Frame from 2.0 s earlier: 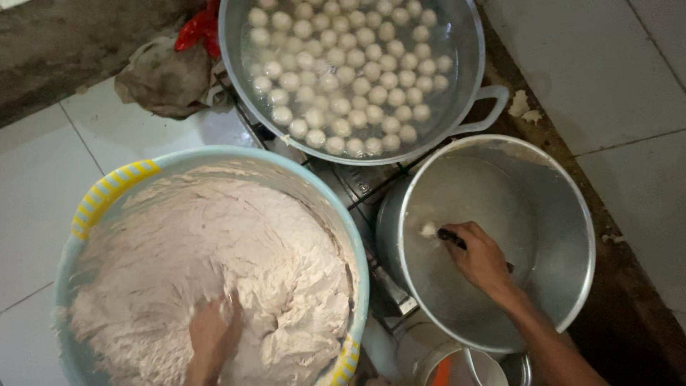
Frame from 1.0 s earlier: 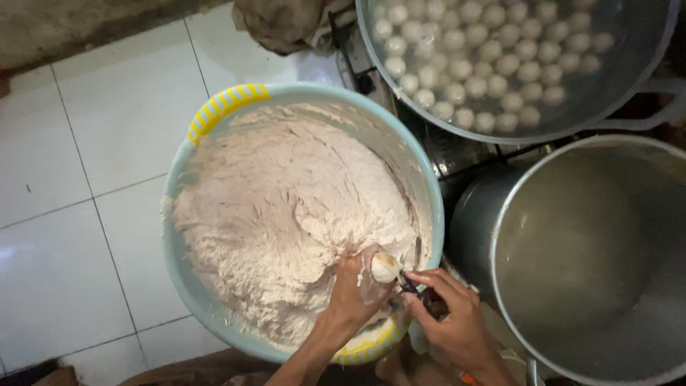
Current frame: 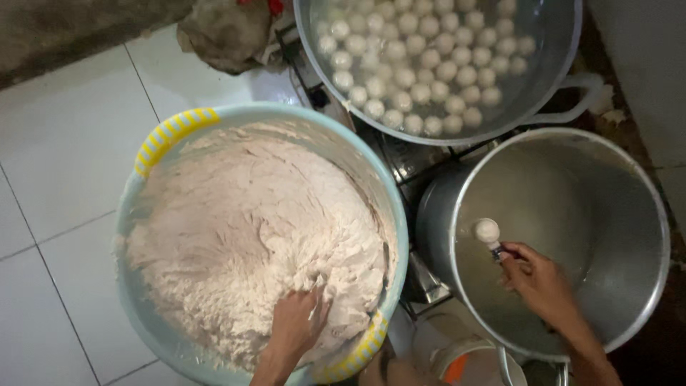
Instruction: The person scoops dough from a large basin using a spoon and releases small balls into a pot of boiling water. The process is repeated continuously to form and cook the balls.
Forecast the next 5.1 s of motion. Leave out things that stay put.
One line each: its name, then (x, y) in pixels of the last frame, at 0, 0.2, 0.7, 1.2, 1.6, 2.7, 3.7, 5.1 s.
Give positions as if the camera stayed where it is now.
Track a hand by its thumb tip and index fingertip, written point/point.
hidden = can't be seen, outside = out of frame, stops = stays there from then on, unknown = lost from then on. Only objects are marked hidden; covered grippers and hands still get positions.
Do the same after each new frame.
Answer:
spoon with black handle: (504, 257) (499, 255) (383, 300) (388, 326) (368, 312) (383, 338) (498, 229) (426, 322)
left hand: (326, 303)/(319, 293) (335, 301)/(328, 283) (369, 291)/(362, 278) (353, 303)/(344, 286) (325, 268)/(335, 265) (342, 314)/(330, 292) (310, 306)/(305, 287) (327, 299)/(324, 285)
right hand: (501, 258)/(496, 246) (490, 260)/(491, 240) (377, 306)/(381, 282) (378, 316)/(371, 310) (362, 321)/(360, 296) (373, 324)/(364, 318) (497, 235)/(498, 218) (423, 321)/(412, 311)

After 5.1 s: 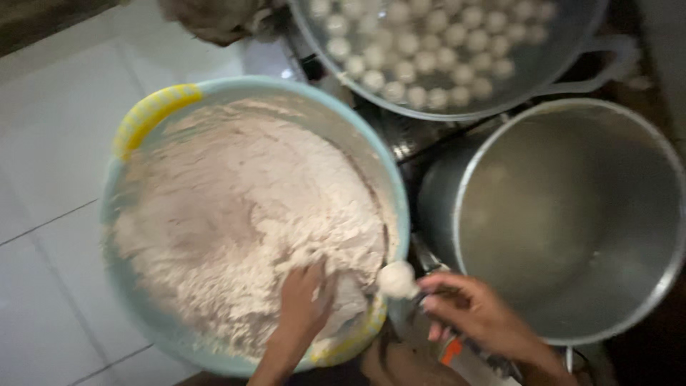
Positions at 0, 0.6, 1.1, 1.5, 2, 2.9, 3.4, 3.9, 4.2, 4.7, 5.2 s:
spoon with black handle: (433, 303) (528, 200) (386, 289) (392, 306) (391, 315) (521, 203) (466, 238) (389, 277) (394, 290) (403, 309) (511, 201)
dough ball: hidden hidden hidden hidden hidden hidden hidden hidden (361, 261) (367, 278) hidden
left hand: (331, 279)/(328, 265) (322, 285)/(314, 288) (367, 278)/(361, 266) (363, 290)/(357, 275) (341, 284)/(334, 265) (341, 157)/(333, 157) (345, 254)/(341, 237) (368, 271)/(361, 257) (370, 277)/(367, 259) (359, 284)/(344, 253) (343, 261)/(333, 241)
right hand: (429, 302)/(418, 291) (515, 203)/(518, 185) (378, 297)/(379, 273) (381, 297)/(376, 287) (376, 304)/(370, 301) (514, 206)/(515, 188) (457, 245)/(464, 221) (383, 285)/(388, 261) (386, 285)/(380, 273) (400, 299)/(390, 293) (508, 208)/(508, 189)

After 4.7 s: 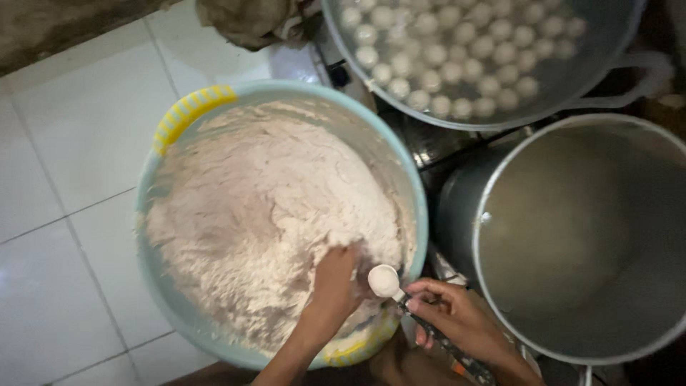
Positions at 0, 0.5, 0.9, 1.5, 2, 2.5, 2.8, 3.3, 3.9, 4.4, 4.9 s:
spoon with black handle: (418, 315) (539, 212) (422, 271) (414, 309) (518, 256) (538, 219) (553, 220) (423, 274) (406, 282) (408, 316) (541, 241)
dough ball: hidden hidden hidden (381, 271) (492, 228) hidden hidden hidden hidden hidden hidden
dough ball: hidden hidden hidden hidden hidden hidden hidden hidden (373, 264) (372, 282) (520, 213)
left hand: (374, 286)/(360, 253) (359, 262)/(350, 241) (390, 257)/(384, 259) (378, 278)/(367, 263) (308, 198)/(300, 199) (348, 151)/(343, 149) (384, 298)/(368, 288) (339, 257)/(324, 245) (383, 273)/(377, 262) (360, 291)/(357, 278) (346, 259)/(336, 261)
right hand: (416, 305)/(405, 298) (535, 219)/(536, 199) (415, 282)/(419, 257) (407, 296)/(397, 289) (517, 249)/(499, 246) (533, 226)/(538, 208) (544, 226)/(551, 208) (421, 284)/(426, 258) (398, 292)/(394, 275) (401, 303)/(391, 298) (541, 236)/(527, 231)

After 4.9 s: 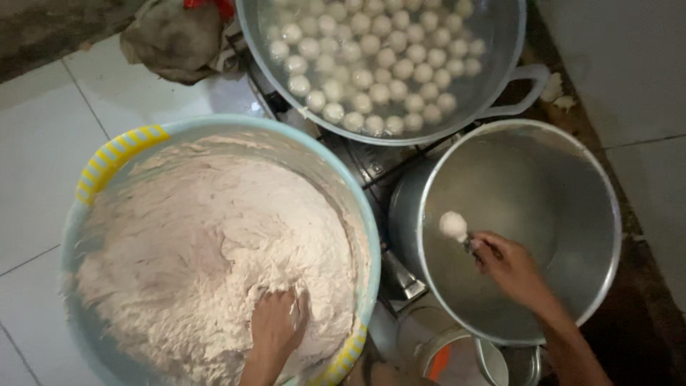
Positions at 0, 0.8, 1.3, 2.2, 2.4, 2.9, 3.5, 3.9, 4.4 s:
spoon with black handle: (474, 247) (372, 302) (370, 325) (473, 229) (470, 225) (358, 306) (369, 342) (469, 227) (475, 216)
dough ball: hidden hidden (337, 295) (455, 209) hidden hidden hidden hidden hidden
dough ball: hidden hidden hidden hidden hidden (330, 290) (332, 312) (448, 204) hidden
left hand: (302, 296)/(292, 299) (331, 299)/(329, 286) (340, 310)/(325, 281) (308, 312)/(300, 296) (312, 299)/(301, 284) (339, 301)/(335, 287) (332, 304)/(318, 285) (297, 306)/(287, 292) (291, 308)/(287, 293)
right hand: (473, 242)/(462, 240) (367, 314)/(369, 286) (361, 317)/(353, 309) (471, 231)/(468, 220) (465, 236)/(465, 213) (355, 318)/(354, 292) (363, 330)/(354, 327) (467, 227)/(460, 218) (468, 222)/(468, 204)

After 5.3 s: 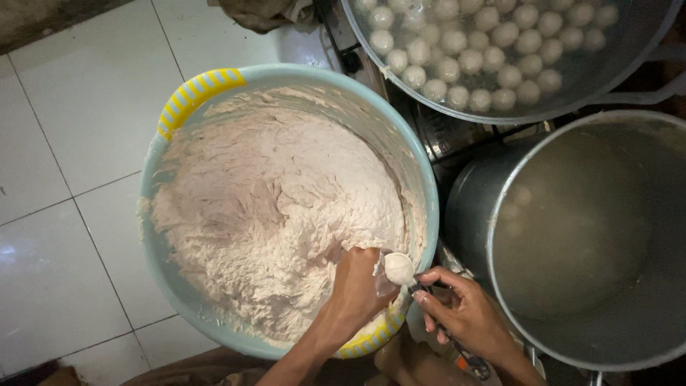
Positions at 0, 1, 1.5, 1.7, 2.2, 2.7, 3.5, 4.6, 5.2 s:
spoon with black handle: (430, 302) (555, 226) (504, 262) (439, 275) (420, 298) (483, 284) (563, 203) (412, 314) (524, 234)
dough ball: (399, 267) (532, 204) hidden hidden hidden hidden hidden hidden hidden
dough ball: hidden hidden hidden hidden (389, 261) (452, 243) hidden hidden hidden
left hand: (400, 284)/(396, 268) (364, 243)/(357, 234) (373, 237)/(370, 227) (401, 256)/(394, 251) (390, 275)/(389, 264) (342, 236)/(330, 232) (334, 258)/(331, 238) (376, 276)/(365, 262) (351, 270)/(345, 256)
right hand: (418, 298)/(413, 290) (551, 225)/(547, 213) (493, 271)/(503, 240) (434, 288)/(440, 262) (418, 288)/(407, 281) (486, 274)/(467, 265) (549, 213)/(553, 187) (405, 298)/(393, 298) (520, 240)/(520, 220)

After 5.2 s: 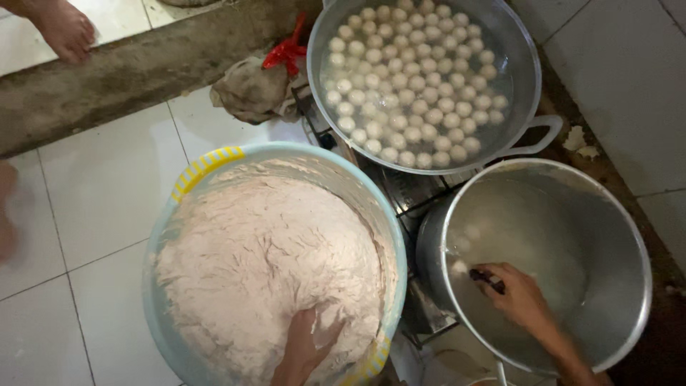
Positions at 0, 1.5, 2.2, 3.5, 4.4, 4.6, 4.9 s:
spoon with black handle: (482, 277) (405, 365) (485, 286) (457, 346) (507, 265) (514, 269) (500, 269)
left hand: (334, 326)/(328, 313) (347, 324)/(339, 313) (332, 321)/(332, 322) (343, 319)/(335, 313) (331, 224)/(329, 222) (349, 335)/(351, 327) (311, 321)/(301, 301)
right hand: (479, 282)/(477, 264) (401, 355)/(390, 348) (481, 300)/(480, 278) (452, 343)/(439, 331) (506, 277)/(506, 263) (516, 279)/(516, 265) (496, 281)/(500, 262)

